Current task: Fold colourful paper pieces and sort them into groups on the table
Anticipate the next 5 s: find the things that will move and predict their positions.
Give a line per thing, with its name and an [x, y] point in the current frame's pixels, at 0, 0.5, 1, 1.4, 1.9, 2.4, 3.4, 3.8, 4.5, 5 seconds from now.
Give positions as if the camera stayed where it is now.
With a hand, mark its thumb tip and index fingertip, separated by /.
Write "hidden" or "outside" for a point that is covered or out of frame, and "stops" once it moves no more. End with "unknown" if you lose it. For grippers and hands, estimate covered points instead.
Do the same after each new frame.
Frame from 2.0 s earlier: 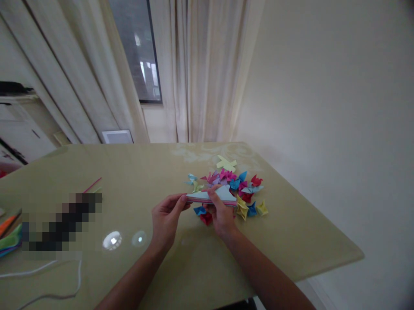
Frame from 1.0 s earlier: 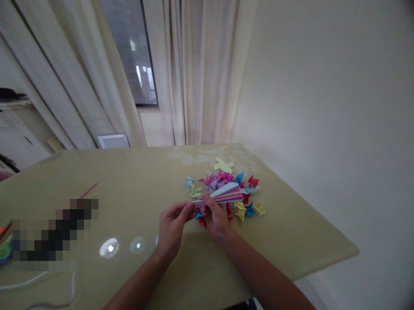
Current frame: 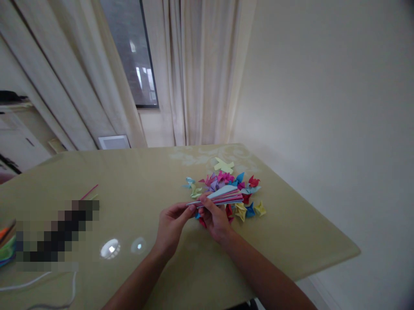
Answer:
stack of colourful folded paper planes: [221, 196] [220, 195] [199, 211] [204, 206] [191, 227] [183, 229] [176, 205] [170, 214] [182, 195] [172, 207]
left hand: [197, 207]/[195, 206] [192, 205]/[194, 204] [167, 192]/[185, 192] [167, 194]/[186, 194] [194, 225]/[208, 221] [187, 214]/[190, 224] [174, 196]/[177, 191] [178, 196]/[173, 198] [176, 205]/[176, 190] [172, 202]/[177, 201]
right hand: [200, 198]/[202, 198] [202, 197]/[204, 197] [180, 218]/[182, 220] [179, 218]/[180, 219] [182, 260]/[182, 257] [174, 263]/[174, 249] [184, 221]/[186, 218] [184, 232]/[183, 226] [188, 209]/[188, 221] [181, 223]/[180, 229]

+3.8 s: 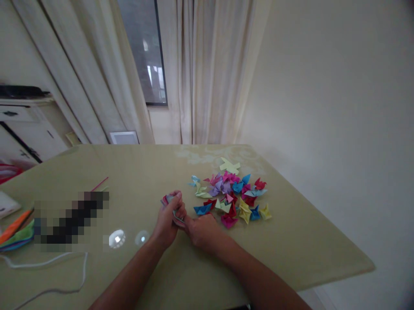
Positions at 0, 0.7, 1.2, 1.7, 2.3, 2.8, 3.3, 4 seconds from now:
stack of colourful folded paper planes: [174, 210] [187, 193] [176, 204] [174, 201] [169, 197] [182, 200] [188, 206] [172, 191]
left hand: [183, 193]/[178, 195] [181, 202]/[181, 188] [177, 199]/[182, 198] [170, 187]/[178, 188] [175, 192]/[182, 195] [184, 202]/[181, 209] [188, 209]/[185, 215] [184, 192]/[183, 201]
right hand: [187, 229]/[186, 223] [192, 207]/[192, 219] [184, 221]/[183, 226] [183, 217]/[183, 229] [183, 215]/[182, 229] [192, 212]/[193, 199] [196, 209]/[192, 205] [234, 183]/[231, 185]

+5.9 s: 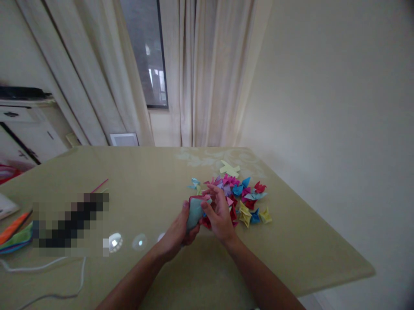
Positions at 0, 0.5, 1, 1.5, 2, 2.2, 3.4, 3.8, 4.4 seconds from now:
stack of colourful folded paper planes: [195, 213] [201, 224] [217, 208] [216, 206] [205, 197] [211, 197] [198, 195] [191, 193] [188, 190]
light blue paper plane: hidden hidden hidden hidden hidden hidden [210, 196] [220, 199] [216, 199]
left hand: [187, 200]/[199, 222] [198, 208]/[208, 237] [205, 213]/[205, 230] [209, 222]/[208, 225] [199, 214]/[202, 232] [202, 216]/[201, 235] [199, 204]/[198, 212] [190, 198]/[193, 208] [190, 198]/[192, 207]
right hand: [202, 201]/[206, 187] [199, 202]/[191, 215] [214, 194]/[210, 200] [210, 196]/[210, 205] [211, 210]/[203, 201] [206, 209]/[202, 210] [205, 195]/[208, 192] [216, 189]/[227, 176] [230, 179]/[240, 171]

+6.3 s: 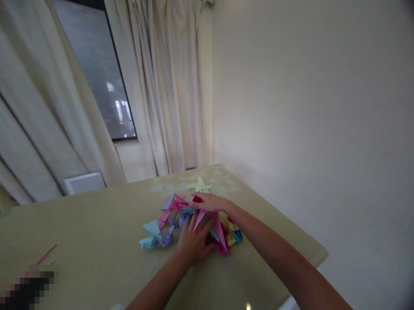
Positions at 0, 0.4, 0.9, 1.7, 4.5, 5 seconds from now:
pile of colourful origami pieces: [191, 224] [191, 220] [168, 237] [164, 229] [175, 230] [170, 215]
left hand: [215, 246]/[214, 218] [181, 229]/[175, 212] [191, 302]/[188, 255] [145, 253]/[144, 231] [196, 270]/[199, 242] [157, 218]/[160, 213]
right hand: [190, 210]/[195, 196] [213, 235]/[210, 208] unknown

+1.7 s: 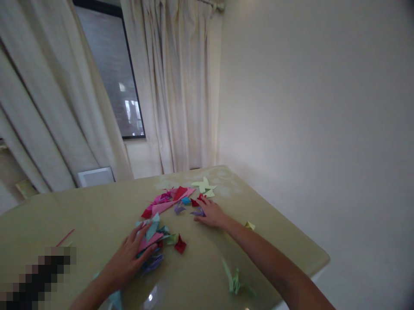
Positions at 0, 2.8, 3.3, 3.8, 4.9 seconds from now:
pile of colourful origami pieces: [169, 222] [179, 224] [175, 210] [163, 209] [157, 205]
left hand: [150, 243]/[150, 223] [197, 263]/[201, 238] [162, 212]/[165, 207] unknown
right hand: [194, 222]/[195, 199] [182, 214]/[170, 207] [210, 255]/[210, 216] [198, 218]/[199, 202] [203, 180]/[208, 177]

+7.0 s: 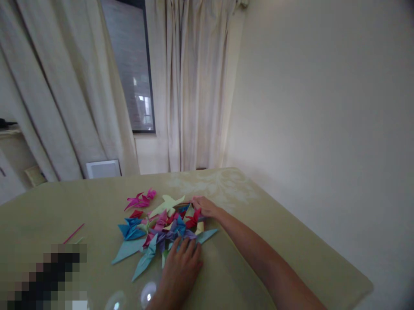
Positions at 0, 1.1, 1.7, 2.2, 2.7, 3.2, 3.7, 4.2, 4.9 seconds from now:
pile of colourful origami pieces: [163, 229] [159, 235] stops
pink paper plane: hidden [210, 238] [209, 236] [223, 214] [229, 208] [233, 210] [226, 216] [228, 213] [230, 216]
pink paper plane: hidden [218, 252] [218, 252] [223, 249] [225, 275] [224, 272] [222, 267] [197, 228] [193, 225]
left hand: [198, 257]/[201, 246] [184, 248]/[193, 241] [184, 246]/[194, 239] [201, 254]/[212, 244] [217, 271]/[216, 270] [218, 277]/[218, 274] [208, 262]/[213, 265] [199, 241]/[201, 235] [197, 234]/[195, 244]

